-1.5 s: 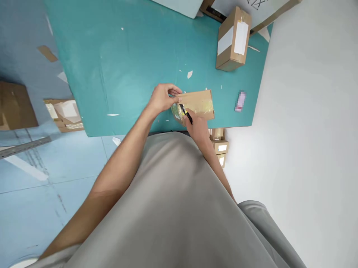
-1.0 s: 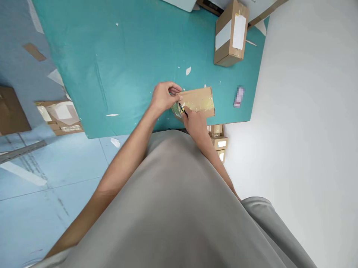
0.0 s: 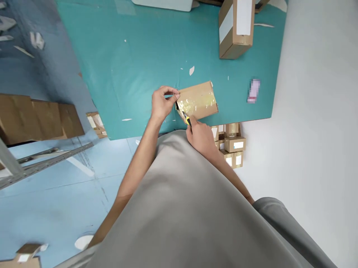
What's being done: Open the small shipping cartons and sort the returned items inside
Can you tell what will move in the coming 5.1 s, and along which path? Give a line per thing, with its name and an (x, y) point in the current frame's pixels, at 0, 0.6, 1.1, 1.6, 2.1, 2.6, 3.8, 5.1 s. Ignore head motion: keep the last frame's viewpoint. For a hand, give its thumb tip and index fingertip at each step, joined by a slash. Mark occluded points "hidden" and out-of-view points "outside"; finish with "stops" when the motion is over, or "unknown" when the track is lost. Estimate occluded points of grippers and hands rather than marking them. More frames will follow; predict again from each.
small taped cardboard carton: (197, 101) (196, 103) (197, 101) (194, 99) (192, 100) (193, 102) (194, 102) (179, 96)
black and yellow utility knife: (188, 121) (224, 109) (245, 103) (255, 99) (247, 97) (239, 100) (242, 103) (249, 92)
left hand: (178, 96)/(178, 95) (179, 95)/(177, 95) (191, 92)/(182, 85) (212, 109)/(211, 95) (211, 106)/(208, 97) (212, 107)/(209, 98) (210, 108)/(210, 99) (150, 98)/(150, 93)

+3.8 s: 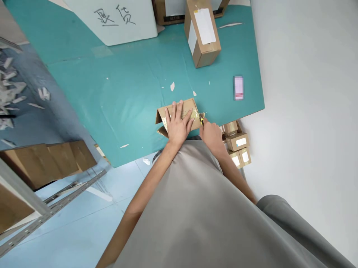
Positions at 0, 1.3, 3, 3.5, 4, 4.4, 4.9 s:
small taped cardboard carton: (178, 117) (163, 115) (159, 101) (162, 112) (166, 121) (161, 123) (162, 129)
black and yellow utility knife: (202, 121) (205, 110) stops
left hand: (195, 118)/(193, 109) (134, 125)/(136, 118) (159, 129)/(159, 112) (132, 107)/(149, 114) (143, 117)/(138, 122) (120, 122)/(129, 128) (119, 125)/(127, 132)

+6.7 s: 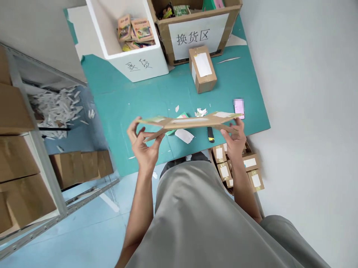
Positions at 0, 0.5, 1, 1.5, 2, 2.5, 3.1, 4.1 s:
small taped cardboard carton: (190, 121) (201, 137) (221, 172) (204, 195) (198, 217) (198, 217) hidden hidden
white paper slip: (184, 136) (184, 136) (184, 136) (184, 136) (184, 136) (184, 136) (184, 136) (194, 117)
crumpled white paper wad: (159, 121) (159, 121) (159, 121) (159, 121) (159, 121) (159, 121) (159, 121) (144, 124)
left hand: (165, 134)/(157, 135) (172, 150)/(167, 143) (218, 194)/(222, 168) (213, 228)/(216, 223) (213, 254)/(217, 250) (212, 214)/(212, 209) (168, 150)/(164, 141) (156, 126)/(152, 122)
right hand: (222, 130)/(225, 128) (238, 177)/(252, 171) (229, 253)/(232, 242) (213, 266)/(212, 259) unknown

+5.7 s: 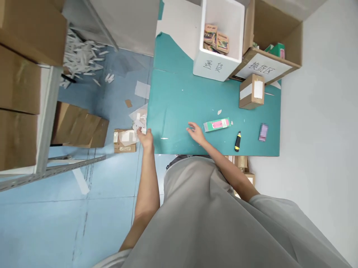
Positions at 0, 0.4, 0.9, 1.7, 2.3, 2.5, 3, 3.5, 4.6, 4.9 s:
green and pink product box: (216, 125) (215, 125) (219, 109) (239, 91) (235, 88) (239, 89) (241, 94) (236, 92) (236, 97) (231, 96)
left hand: (150, 128)/(142, 125) (209, 131)/(205, 127) (212, 110)/(207, 104) (238, 79)/(230, 70) (237, 98)/(223, 90) (242, 100)/(226, 88) (236, 105)/(232, 103) (236, 107)/(222, 95) (235, 106)/(232, 104) (232, 105)/(220, 98)
right hand: (187, 128)/(187, 123) (228, 123)/(229, 120) (227, 114)/(228, 111) (239, 111)/(240, 103) (245, 112)/(242, 105) (235, 114)/(239, 105) (245, 111)/(241, 111) (244, 114)/(245, 107) (245, 114)/(236, 112) (244, 113)/(240, 114)

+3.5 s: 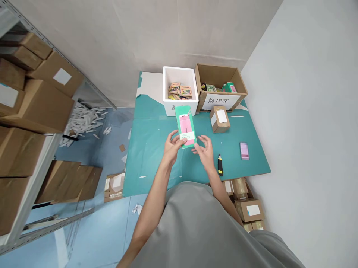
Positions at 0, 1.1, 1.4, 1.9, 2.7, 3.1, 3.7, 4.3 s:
green and pink product box: (186, 127) (187, 131) (183, 130) (188, 129) (182, 133) (188, 130) (187, 132) (193, 134)
left hand: (187, 139)/(178, 131) (182, 139)/(187, 137) (182, 138)/(177, 133) (185, 137)/(178, 132) (185, 140)/(175, 133) (181, 138)/(177, 134) (185, 143)/(179, 137) (186, 143)/(182, 139)
right hand: (194, 143)/(199, 136) (197, 142)/(192, 142) (197, 142)/(198, 142) (189, 145)/(197, 141) (186, 148)/(190, 143) (194, 144)/(196, 142) (198, 143)/(198, 143) (200, 145)/(200, 145)

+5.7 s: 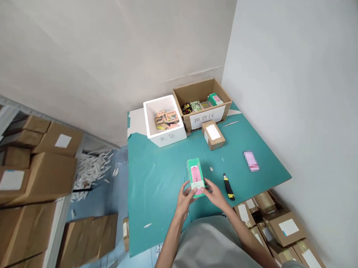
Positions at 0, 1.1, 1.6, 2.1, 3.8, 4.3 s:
green and pink product box: (196, 177) (218, 95) (218, 95) (218, 95) hidden hidden
left hand: (198, 188)/(190, 181) (221, 119)/(220, 115) unknown
right hand: (201, 187)/(200, 179) (217, 122)/(219, 117) (219, 137)/(223, 134) (226, 197)/(223, 192) outside outside

